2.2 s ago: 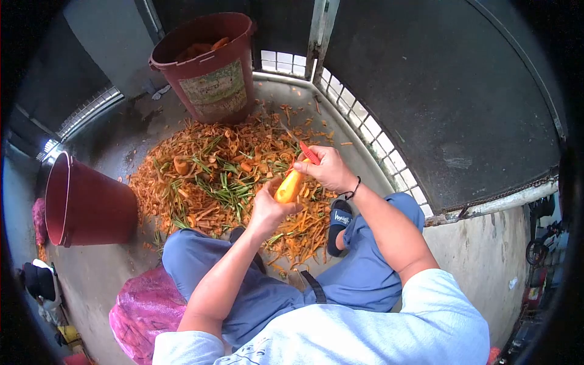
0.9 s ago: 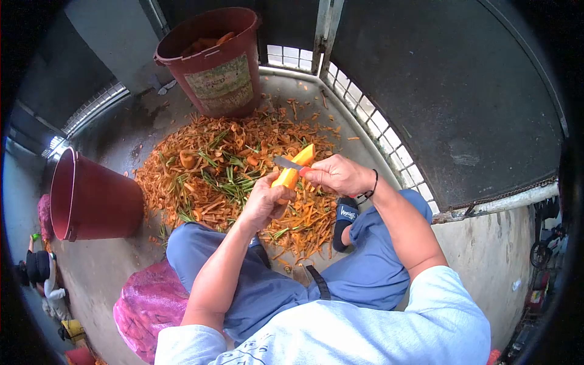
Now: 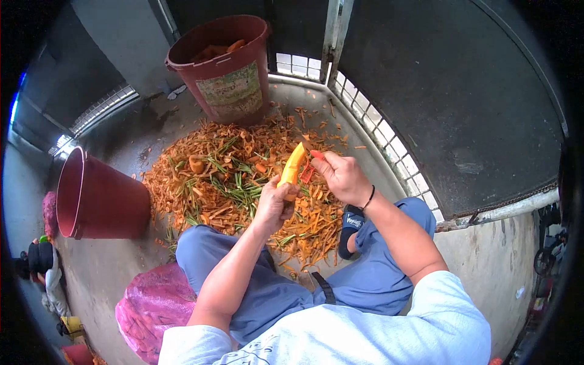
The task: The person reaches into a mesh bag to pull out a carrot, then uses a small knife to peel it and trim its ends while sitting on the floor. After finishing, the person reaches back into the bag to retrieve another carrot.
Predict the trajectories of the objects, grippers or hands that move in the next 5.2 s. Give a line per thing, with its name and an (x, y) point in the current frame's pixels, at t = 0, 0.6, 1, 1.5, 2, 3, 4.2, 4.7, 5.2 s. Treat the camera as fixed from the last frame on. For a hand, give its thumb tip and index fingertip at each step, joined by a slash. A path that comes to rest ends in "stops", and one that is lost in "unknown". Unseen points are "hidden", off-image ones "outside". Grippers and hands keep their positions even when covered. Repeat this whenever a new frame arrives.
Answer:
small red-handled knife: (315, 153) (310, 167) (309, 176) (308, 171) (307, 166) (304, 173) (310, 175) (308, 168) (300, 172)
right hand: (314, 163)/(318, 162) (315, 174)/(321, 178) (315, 183)/(327, 190) (312, 178)/(312, 170) (309, 177)/(313, 173) (312, 180)/(312, 172) (314, 181)/(315, 179) (313, 177)/(313, 173) (308, 181)/(307, 171)

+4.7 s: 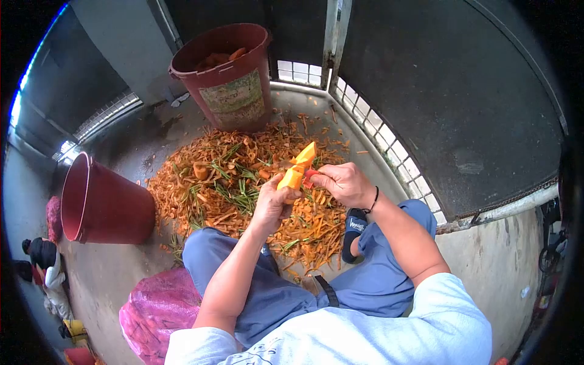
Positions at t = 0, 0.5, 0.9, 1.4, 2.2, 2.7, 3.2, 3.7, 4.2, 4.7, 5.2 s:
peeled orange carrot: (296, 172) (287, 170) (288, 166) (286, 168) (301, 174) (306, 179) (308, 185) (292, 179) (277, 177) stops
small red-handled knife: (309, 172) (301, 176) (300, 177) (305, 167) (327, 149) (338, 142) (335, 137) (334, 145) (298, 196) (302, 192) (315, 167)
left hand: (296, 192)/(296, 176) (292, 188)/(289, 176) (292, 187)/(290, 177) (288, 184)/(289, 177) (315, 198)/(303, 181) (308, 201)/(309, 186) (294, 184)/(307, 191) (279, 180)/(297, 185) (265, 175)/(281, 178) (264, 175)/(282, 180) (261, 173)/(282, 176)
right hand: (314, 180)/(314, 177) (309, 185)/(308, 175) (313, 183)/(310, 171) (311, 176)/(310, 166) (305, 175)/(325, 155) (326, 151)/(327, 147) (323, 149)/(324, 149) (332, 151)/(336, 159) (299, 202)/(307, 194) (304, 201)/(312, 194) (314, 176)/(323, 170)

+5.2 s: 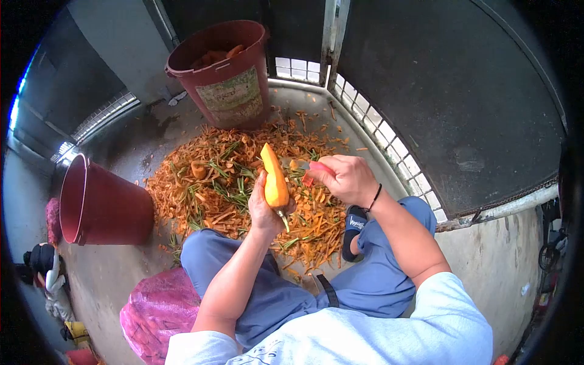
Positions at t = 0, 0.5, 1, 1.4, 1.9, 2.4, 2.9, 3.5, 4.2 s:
peeled orange carrot: (275, 177) (280, 178) (281, 175) (287, 179) (289, 184) (289, 182) (290, 183) (291, 187) (283, 180)
small red-handled knife: (314, 166) (309, 180) (302, 195) (307, 190) (312, 174) (333, 141) (315, 165) (307, 179) (300, 180)
left hand: (259, 172)/(280, 176) (264, 171)/(286, 173) (264, 173)/(283, 175) (271, 171)/(288, 172) (277, 177)/(292, 180) (276, 173)/(292, 175) (277, 175)/(290, 172) (279, 181)/(291, 178) (271, 177)/(287, 173)
right hand: (313, 175)/(322, 169) (309, 189)/(314, 180) (305, 202)/(316, 194) (309, 197)/(316, 188) (315, 182)/(320, 175) (333, 144)/(341, 151) (320, 162)/(325, 178) (311, 183)/(318, 190) (306, 188)/(306, 177)

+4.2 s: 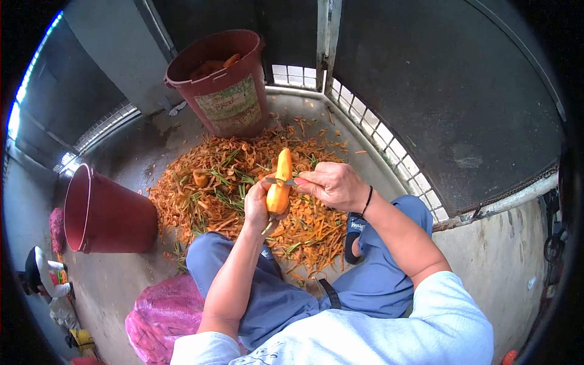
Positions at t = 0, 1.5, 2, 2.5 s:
small red-handled knife: (296, 183) (302, 177) (304, 181) (316, 151)
right hand: (302, 191)/(301, 180) (306, 179)/(313, 184) (307, 182)/(317, 192) (319, 157)/(320, 168)

